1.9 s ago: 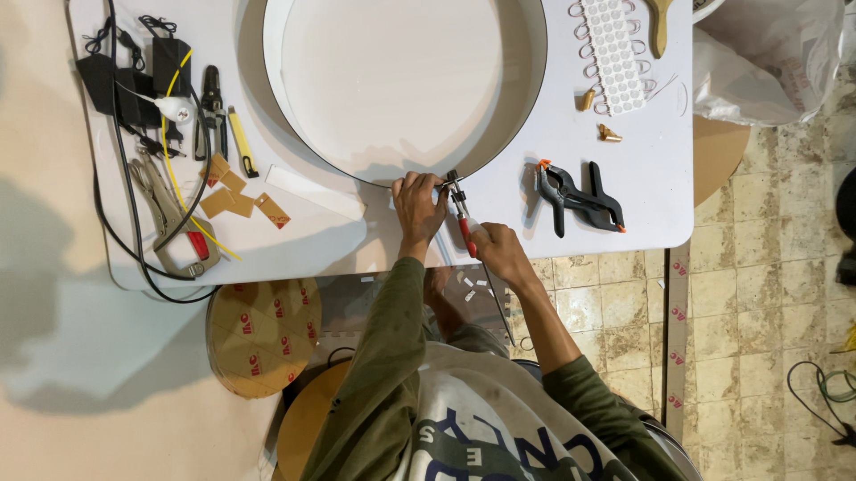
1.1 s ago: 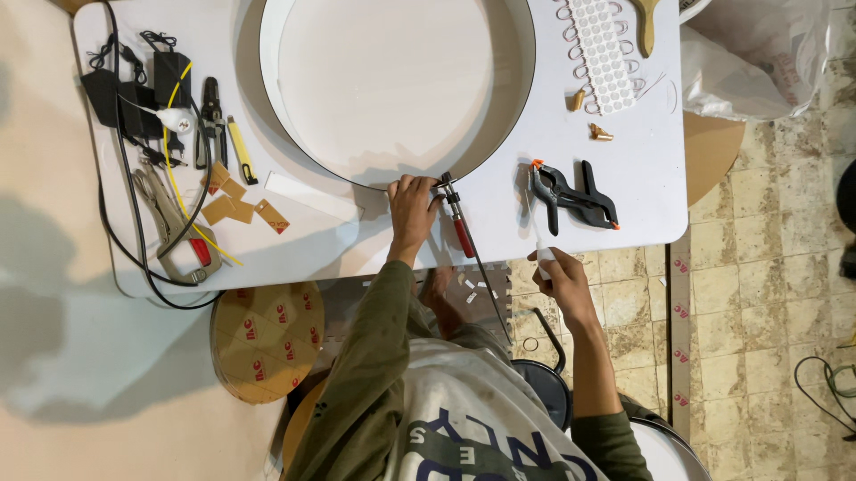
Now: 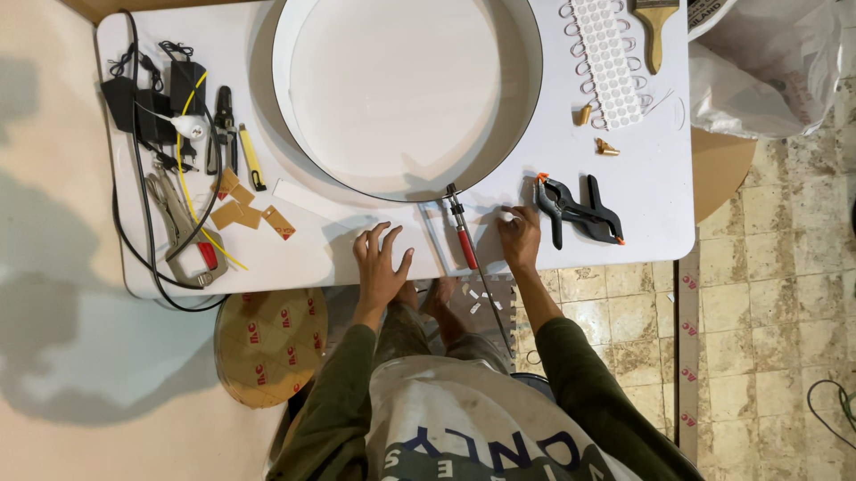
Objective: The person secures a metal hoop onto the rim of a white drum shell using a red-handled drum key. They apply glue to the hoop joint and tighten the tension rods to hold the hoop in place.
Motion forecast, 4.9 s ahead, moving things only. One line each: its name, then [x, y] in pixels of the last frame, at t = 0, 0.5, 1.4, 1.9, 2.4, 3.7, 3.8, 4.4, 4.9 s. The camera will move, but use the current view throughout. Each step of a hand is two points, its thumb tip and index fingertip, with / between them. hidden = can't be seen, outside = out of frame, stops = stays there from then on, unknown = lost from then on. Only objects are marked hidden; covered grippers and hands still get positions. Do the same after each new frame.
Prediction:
left hand: [412, 249]/[402, 229] [439, 282]/[437, 270] [479, 304]/[484, 284] [461, 308]/[449, 316] [415, 299]/[416, 307] [451, 204]/[445, 193] stops
right hand: [499, 219]/[503, 209] [511, 279]/[519, 291] [477, 283]/[509, 299] [490, 266]/[499, 289] [497, 265]/[491, 272] [474, 254]/[467, 264] stops

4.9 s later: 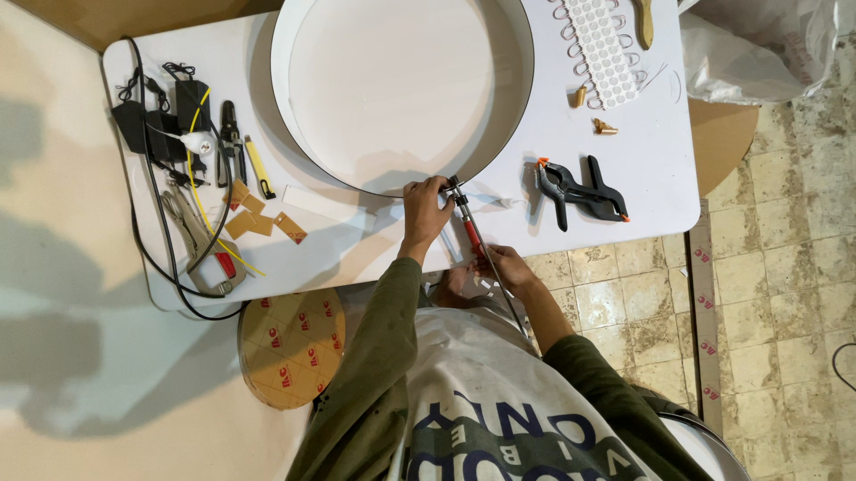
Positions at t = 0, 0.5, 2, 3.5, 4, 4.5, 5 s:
red-handled bar clamp: [472, 232] [477, 224] [477, 228] [473, 231] [466, 236] [459, 215] [454, 215]
left hand: [451, 198]/[448, 185] [450, 200]/[446, 185] [492, 244]/[490, 253] [470, 245]/[468, 245] [437, 207]/[436, 193] [424, 181]/[425, 176] [420, 179]/[422, 181]
right hand: [478, 243]/[472, 254] [482, 241]/[473, 251] [481, 251]/[481, 238] [472, 224]/[461, 209] [465, 218]/[455, 226] [459, 192]/[450, 201] [458, 191]/[447, 201]

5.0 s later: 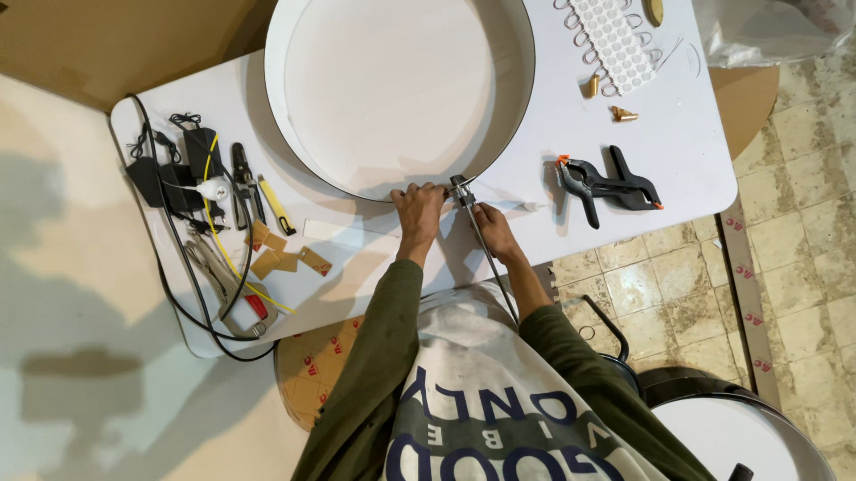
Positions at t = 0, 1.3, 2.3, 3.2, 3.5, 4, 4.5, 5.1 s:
red-handled bar clamp: [480, 232] [476, 231] [475, 218] [480, 220] [495, 216] [485, 229] [497, 250] [486, 244]
left hand: [437, 197]/[440, 199] [477, 218]/[476, 215] [449, 194]/[447, 168] [469, 215]/[451, 190] [488, 271]/[473, 227] [514, 279]/[496, 237] [480, 292]/[476, 260] [492, 256]/[473, 256]
right hand: [478, 203]/[468, 215] [482, 231]/[486, 218] [463, 218]/[468, 202] [470, 220]/[470, 215] [488, 202]/[483, 201] [491, 247]/[487, 206] [516, 255]/[511, 233] [487, 259]/[486, 236]

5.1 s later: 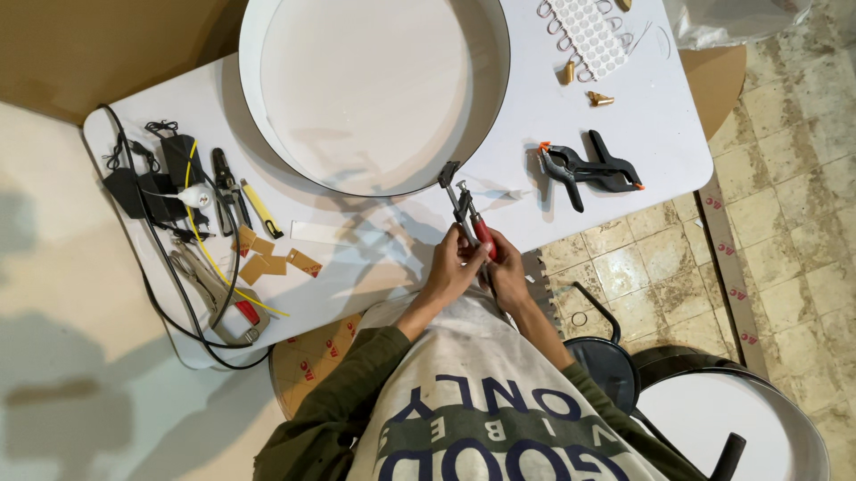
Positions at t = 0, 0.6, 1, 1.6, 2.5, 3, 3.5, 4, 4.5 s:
red-handled bar clamp: [479, 234] [487, 237] [490, 234] [480, 221] stops
left hand: [486, 245]/[467, 246] [484, 242]/[473, 237] [464, 201]/[445, 145] [468, 198]/[451, 146] [467, 197]/[461, 159] stops
right hand: [481, 249]/[478, 226] [488, 243]/[482, 256] [497, 241]/[491, 231] [491, 228]/[483, 216] [492, 224]/[484, 212] [485, 238]/[487, 228] [486, 236]/[490, 234] [500, 221]/[490, 242] [492, 232]/[493, 246]

